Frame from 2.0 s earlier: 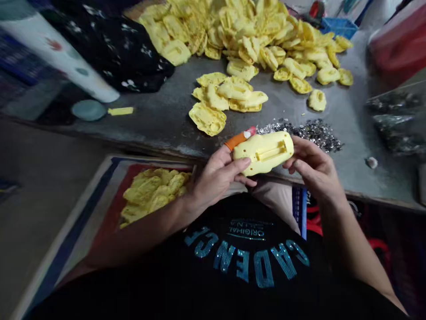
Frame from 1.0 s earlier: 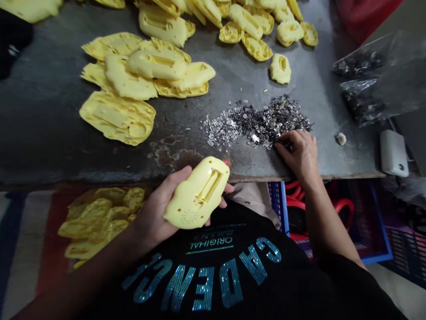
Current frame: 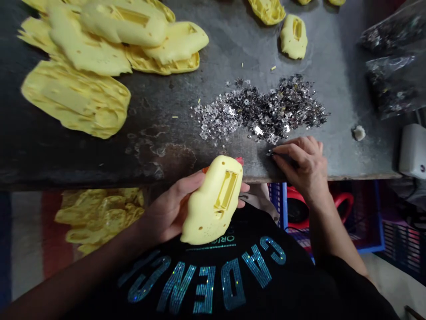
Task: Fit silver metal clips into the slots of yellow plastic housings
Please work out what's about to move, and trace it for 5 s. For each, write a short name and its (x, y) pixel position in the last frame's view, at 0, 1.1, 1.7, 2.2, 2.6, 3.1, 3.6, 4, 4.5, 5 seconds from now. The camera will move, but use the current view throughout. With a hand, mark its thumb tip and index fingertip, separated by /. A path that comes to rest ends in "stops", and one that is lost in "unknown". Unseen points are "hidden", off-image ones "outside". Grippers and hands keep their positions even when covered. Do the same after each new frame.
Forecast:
yellow plastic housing: (213, 201) (222, 209) (223, 218) (223, 218) (218, 222) (218, 230) (132, 196) (180, 192) (191, 184) (203, 189)
small silver metal clip: (270, 153) (245, 178) (239, 187) (242, 185) hidden hidden hidden hidden hidden hidden
left hand: (201, 171)/(235, 164) (212, 175)/(248, 171) (215, 185)/(250, 180) (211, 183)/(247, 169) (206, 217)/(235, 180) (195, 241)/(232, 209) (149, 241)/(163, 167) (161, 213)/(191, 168) (161, 190)/(205, 164) (177, 182)/(223, 172)
right hand: (275, 153)/(273, 154) (251, 183)/(244, 184) (248, 193)/(235, 200) (253, 189)/(233, 191) (238, 204)/(235, 188) (243, 205)/(245, 191) (243, 161)/(242, 156) (260, 140)/(261, 139) (256, 158)/(253, 152) (236, 181)/(231, 181)

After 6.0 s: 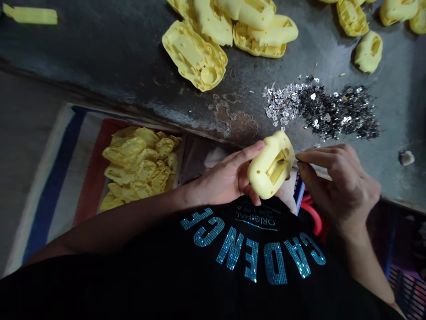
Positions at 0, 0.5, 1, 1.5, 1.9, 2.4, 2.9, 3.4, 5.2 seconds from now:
yellow plastic housing: (272, 164) (281, 171) (266, 152) (249, 145) (270, 164) (276, 170) (275, 169) (276, 171) hidden
yellow plastic housing: (194, 55) (194, 55) (194, 55) (194, 55) (194, 55) (194, 55) (194, 55) (194, 55) (223, 160)
left hand: (267, 141)/(289, 155) (276, 186)/(287, 159) (255, 159)/(258, 141) (232, 137)/(252, 124) (266, 150)/(284, 143) (273, 155)/(290, 154) (270, 153)/(291, 152) (272, 156)/(292, 153) (219, 180)/(236, 152)
right hand: (298, 165)/(294, 158) (283, 170)/(302, 140) (290, 146)/(292, 136) (294, 132)/(293, 136) (291, 161)/(294, 163) (294, 159)/(294, 163) (289, 159)/(292, 164) (292, 167)/(290, 165) (226, 181)/(227, 171)

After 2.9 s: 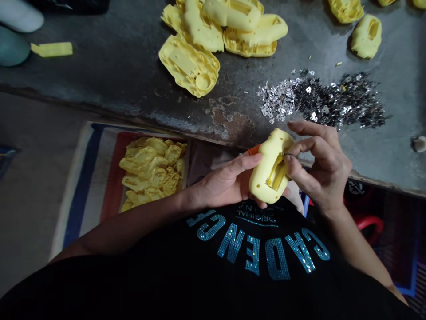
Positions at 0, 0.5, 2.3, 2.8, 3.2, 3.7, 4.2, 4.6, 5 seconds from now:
yellow plastic housing: (189, 65) (189, 65) (217, 160) (257, 184) (260, 164) (252, 163) (257, 171) (258, 173) (259, 175)
small silver metal clip: hidden hidden hidden (318, 140) (302, 142) (284, 152) stops
left hand: (264, 150)/(288, 148) (266, 153)/(290, 149) (217, 180)/(233, 152) (265, 178)/(274, 168) (255, 136)/(279, 149) (244, 139)/(277, 155) (248, 144)/(283, 151) (252, 147)/(281, 148) (252, 147)/(279, 149)
right hand: (285, 155)/(289, 159) (289, 162)/(286, 160) (219, 179)/(222, 170) (314, 150)/(313, 146) (307, 147)/(304, 147) (288, 157)/(286, 155) (289, 156)/(287, 155) (289, 161)/(284, 154) (291, 164)/(285, 155)

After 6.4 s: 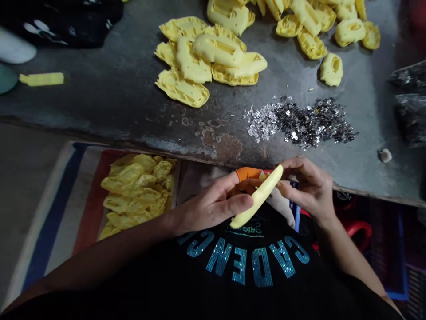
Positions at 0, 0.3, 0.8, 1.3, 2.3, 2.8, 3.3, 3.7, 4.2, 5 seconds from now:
yellow plastic housing: (258, 196) (251, 205) (219, 153) (223, 156) (231, 163) (253, 185) (256, 186) stops
right hand: (273, 183)/(278, 171) (255, 178)/(254, 174) (292, 154)/(288, 153) (266, 143)/(264, 138) (270, 150)/(273, 156) (264, 171)/(266, 173) (266, 175)/(266, 177) (265, 175)/(265, 176) (267, 179)/(264, 158) (268, 182)/(272, 150)

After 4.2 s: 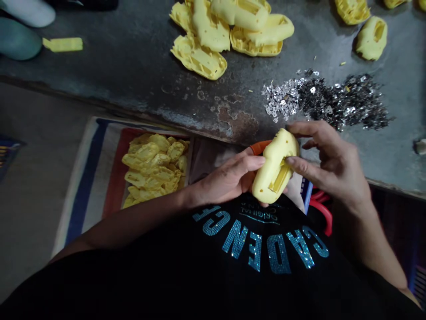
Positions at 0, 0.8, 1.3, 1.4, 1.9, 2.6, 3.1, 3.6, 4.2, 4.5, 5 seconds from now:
yellow plastic housing: (275, 166) (276, 164) (260, 130) (260, 131) (254, 137) (264, 145) (263, 145) (263, 146) (268, 164) (270, 169) (272, 171)
small silver metal clip: hidden hidden hidden hidden hidden hidden hidden (304, 154) (295, 159) (286, 162) (285, 162)
left hand: (268, 154)/(287, 144) (269, 165)/(276, 150) (250, 124)/(270, 115) (250, 123)/(271, 117) (243, 131)/(263, 122) (258, 143)/(273, 132) (257, 143)/(273, 133) (253, 145)/(271, 130) (260, 145)/(285, 160) (263, 150)/(286, 164) (264, 149)/(291, 164)
right hand: (286, 158)/(285, 135) (286, 162)/(296, 126) (311, 139)/(310, 135) (324, 140)/(323, 139) (300, 143)/(301, 142) (310, 146)/(306, 148) (316, 145)/(312, 144) (312, 159)/(309, 156) (297, 166)/(297, 163) (288, 172)/(281, 166) (290, 172)/(279, 169)

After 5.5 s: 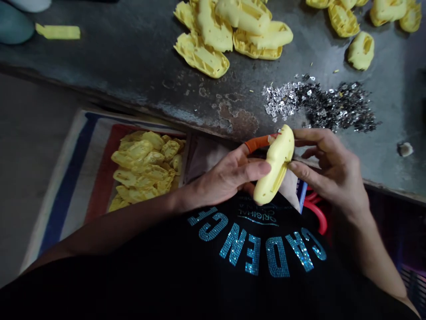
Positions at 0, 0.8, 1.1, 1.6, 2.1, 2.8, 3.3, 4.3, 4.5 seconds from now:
yellow plastic housing: (275, 165) (197, 147) (164, 142) (163, 134) hidden hidden hidden hidden hidden
yellow plastic housing: (202, 56) (202, 56) (202, 56) (205, 57) (204, 82) (270, 174) (261, 146) (267, 152) (268, 154)
small silver metal clip: hidden hidden hidden hidden hidden hidden (325, 138) (330, 147) (328, 147)
left hand: (269, 162)/(280, 143) (183, 168)/(207, 143) (161, 163)/(174, 143) (169, 156)/(130, 123) (172, 141)/(166, 94) (269, 156)/(284, 167) (255, 124)/(282, 136) (261, 124)/(291, 144) (266, 128)/(293, 148)
right hand: (286, 164)/(291, 139) (208, 138)/(188, 101) (168, 136)/(140, 103) (213, 79)/(225, 70) (237, 95)/(247, 109) (316, 165)/(308, 158) (331, 138)/(328, 140) (334, 151)/(330, 146) (334, 152)/(331, 150)

